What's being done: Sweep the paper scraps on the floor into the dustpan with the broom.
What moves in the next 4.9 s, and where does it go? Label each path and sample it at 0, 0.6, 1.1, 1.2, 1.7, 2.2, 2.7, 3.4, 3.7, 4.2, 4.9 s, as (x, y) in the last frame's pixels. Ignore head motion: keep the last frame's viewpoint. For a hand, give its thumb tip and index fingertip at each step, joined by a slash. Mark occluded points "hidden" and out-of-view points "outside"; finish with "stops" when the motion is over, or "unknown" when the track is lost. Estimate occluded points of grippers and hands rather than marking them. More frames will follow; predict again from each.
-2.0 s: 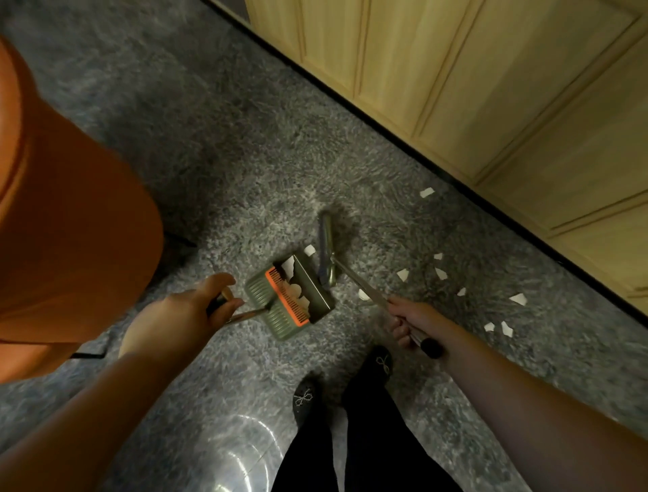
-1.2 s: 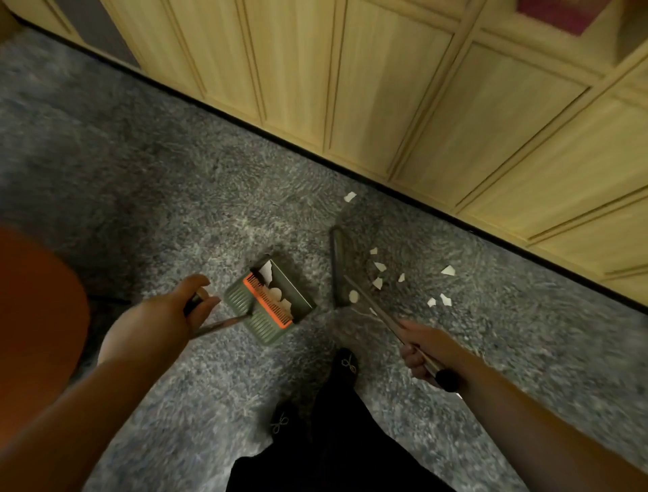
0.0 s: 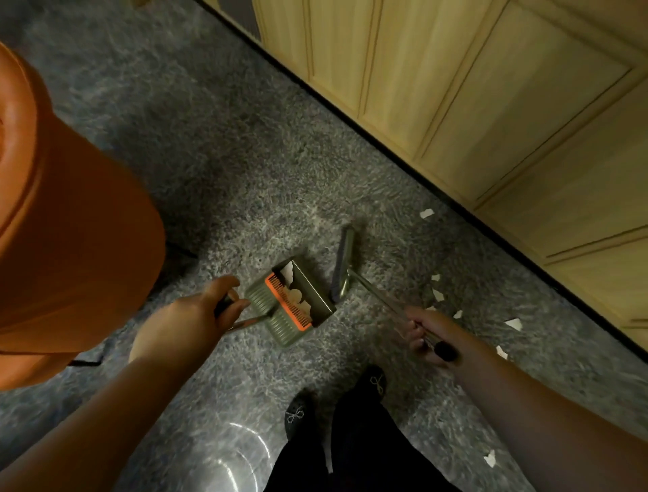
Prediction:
green dustpan with orange comb: (289, 302) (411, 269) (428, 217) (423, 199) (425, 149) (468, 180) (519, 262) (541, 337) (557, 338) (556, 328) (545, 304)
long-handled broom: (367, 285) (499, 322) (511, 247) (501, 224) (471, 195) (512, 253) (546, 376) (597, 450) (579, 467) (534, 379) (562, 382)
white paper scrap: (426, 213) (426, 213) (498, 191) (476, 216) hidden hidden hidden hidden hidden hidden hidden
left hand: (243, 304)/(236, 277) (369, 251)/(357, 226) (389, 183)/(383, 163) (385, 166)/(381, 147) (407, 118)/(401, 109) (455, 144)/(452, 135) (512, 223)/(504, 206) (566, 300)/(566, 281) (603, 320)/(595, 306) (617, 320)/(604, 308) (603, 278)/(602, 271)
right hand: (405, 313)/(401, 315) (530, 358)/(536, 362) (544, 285)/(539, 285) (528, 260)/(523, 259) (488, 226)/(494, 226) (522, 291)/(528, 293) (546, 426)/(556, 435) outside/(563, 491) outside (507, 416)/(513, 416) (545, 434)/(532, 423)

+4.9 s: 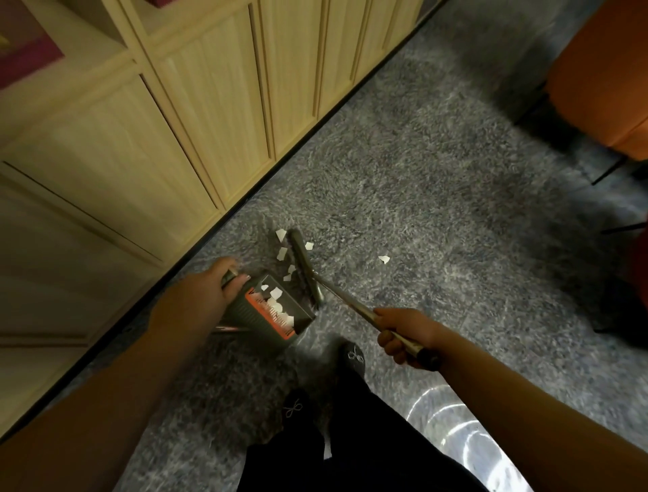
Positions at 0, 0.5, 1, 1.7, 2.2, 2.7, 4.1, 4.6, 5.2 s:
green dustpan with orange comb: (270, 313) (256, 261) (251, 229) (234, 264) (228, 291) (228, 285) (394, 209) (433, 187) (413, 191)
long-handled broom: (334, 290) (337, 206) (313, 201) (288, 282) (286, 279) (301, 276) (450, 219) (459, 216) (437, 212)
left hand: (241, 272)/(235, 262) (227, 224)/(216, 215) (231, 201)/(216, 195) (222, 221)/(212, 217) (213, 246)/(204, 244) (215, 241)/(207, 239) (389, 189)/(382, 178) (449, 152)/(434, 150) (439, 158)/(426, 155)
right hand: (378, 319)/(369, 313) (371, 229)/(365, 229) (351, 223)/(341, 225) (322, 295)/(318, 301) (329, 319)/(321, 314) (326, 310)/(323, 313) (476, 261)/(471, 260) (472, 246)/(466, 249) (454, 250)/(454, 242)

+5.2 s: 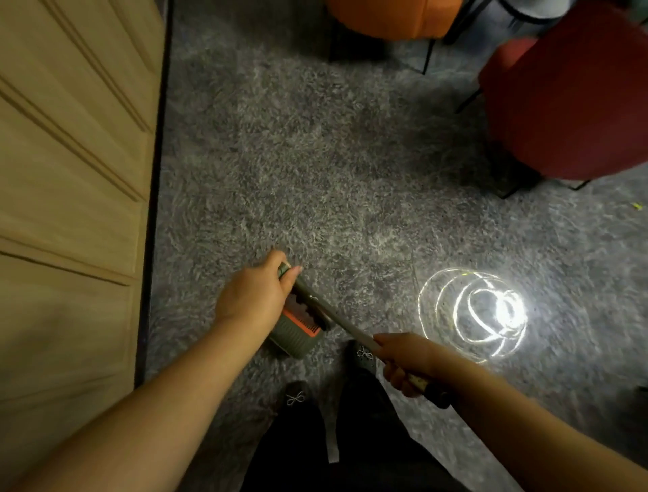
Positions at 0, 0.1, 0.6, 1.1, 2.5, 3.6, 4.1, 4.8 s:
green dustpan with orange comb: (298, 325) (298, 333) (381, 328) (619, 308) outside outside outside outside
long-handled broom: (337, 320) (342, 320) (426, 323) (633, 342) outside outside outside outside
small yellow wrapper: (637, 206) (637, 206) (637, 206) (637, 206) (637, 206) (637, 206) (637, 206) outside
left hand: (295, 266)/(279, 265) (292, 278)/(277, 273) (385, 289)/(372, 268) (622, 276)/(594, 248) outside outside outside outside
right hand: (382, 353)/(377, 353) (388, 362)/(383, 365) (469, 392)/(454, 368) outside/(643, 384) outside outside outside outside

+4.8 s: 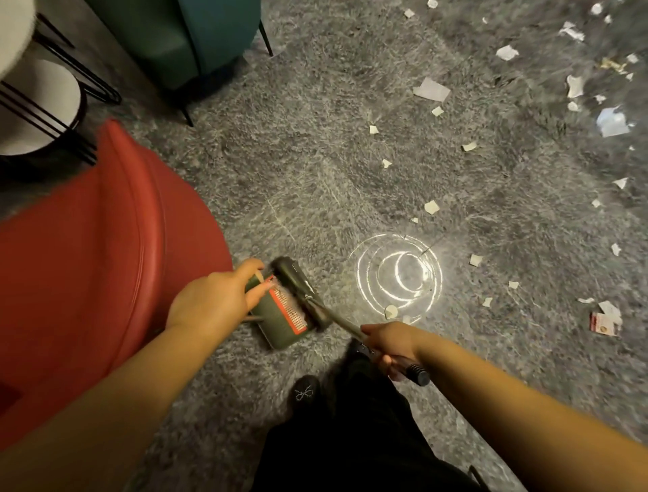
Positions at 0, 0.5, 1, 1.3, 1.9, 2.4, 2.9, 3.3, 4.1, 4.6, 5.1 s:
green dustpan with orange comb: (285, 311) (277, 341) (356, 345) (417, 359) (449, 355) (467, 371) (600, 337) (635, 269) outside outside outside
long-handled broom: (329, 313) (346, 341) (445, 370) (507, 392) (471, 376) (499, 393) (627, 372) outside outside outside outside
small yellow wrapper: (312, 299) (287, 333) (368, 344) (426, 359) (458, 355) hidden hidden hidden hidden hidden hidden
left hand: (268, 286)/(258, 266) (266, 299)/(259, 279) (365, 319)/(361, 287) (440, 322)/(437, 297) (474, 313)/(463, 289) (493, 319)/(478, 295) (622, 291)/(582, 259) outside/(632, 206) outside outside outside
right hand: (370, 342)/(353, 332) (394, 391)/(381, 366) (482, 433)/(471, 405) (534, 456)/(525, 429) (480, 441)/(466, 415) (543, 458)/(525, 427) outside/(640, 419) outside outside/(646, 313) outside outside

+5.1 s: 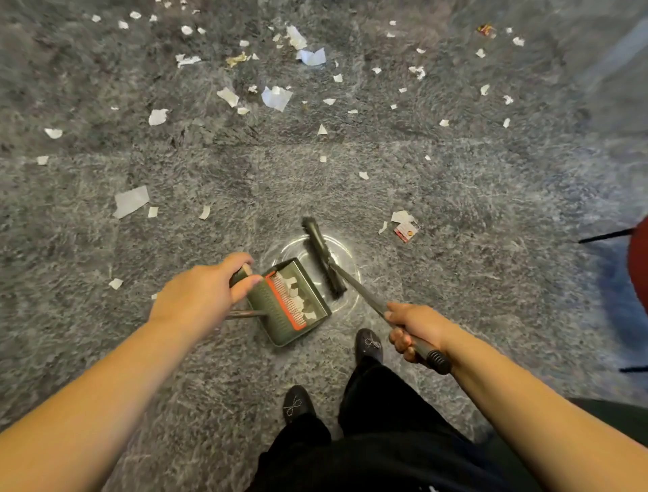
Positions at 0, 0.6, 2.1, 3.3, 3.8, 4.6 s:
green dustpan with orange comb: (287, 302) (419, 197) (422, 161) (529, 29) (522, 1) outside
long-handled broom: (349, 280) (491, 192) (445, 181) (583, 50) (563, 16) (527, 29)
left hand: (256, 277)/(248, 258) (417, 160)/(399, 157) (424, 117)/(404, 120) outside outside outside
right hand: (387, 318)/(376, 307) (526, 219)/(515, 214) (490, 200)/(476, 197) (613, 63)/(600, 69) (590, 28)/(578, 35) (554, 37)/(557, 35)

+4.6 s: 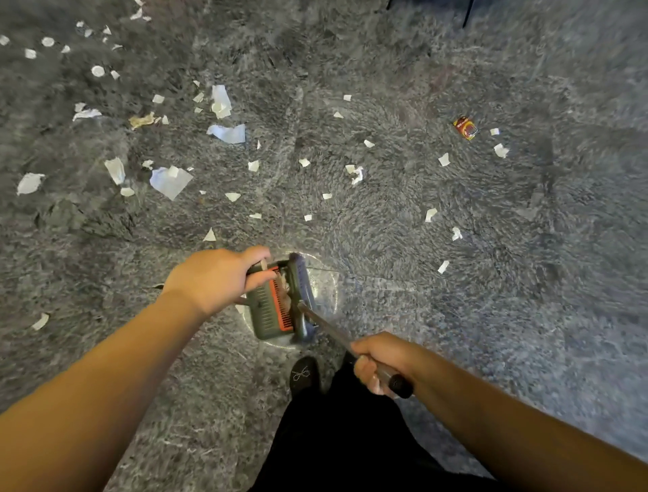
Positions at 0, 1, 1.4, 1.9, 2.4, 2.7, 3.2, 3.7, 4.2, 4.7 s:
green dustpan with orange comb: (276, 302) (410, 270) (510, 208) (536, 177) (512, 162) (500, 161) (499, 163) (508, 152) (503, 153) (527, 84)
long-handled broom: (321, 323) (483, 283) (582, 238) (582, 212) (520, 200) (507, 199) (539, 192) (510, 213) (523, 187) (571, 116)
left hand: (269, 272)/(266, 255) (397, 225)/(380, 211) (519, 160)/(487, 157) (548, 122)/(516, 124) (534, 108)/(511, 111) (532, 112)/(510, 114) (534, 132)/(512, 129) (532, 112)/(505, 116) (508, 101)/(485, 99) (538, 29)/(510, 37)
right hand: (352, 352)/(354, 357) (512, 327)/(500, 326) (611, 274)/(606, 276) (600, 243)/(591, 244) (546, 234)/(531, 236) (545, 223)/(525, 227) (572, 227)/(560, 226) (533, 245)/(517, 245) (559, 227)/(553, 217) (605, 145)/(590, 148)

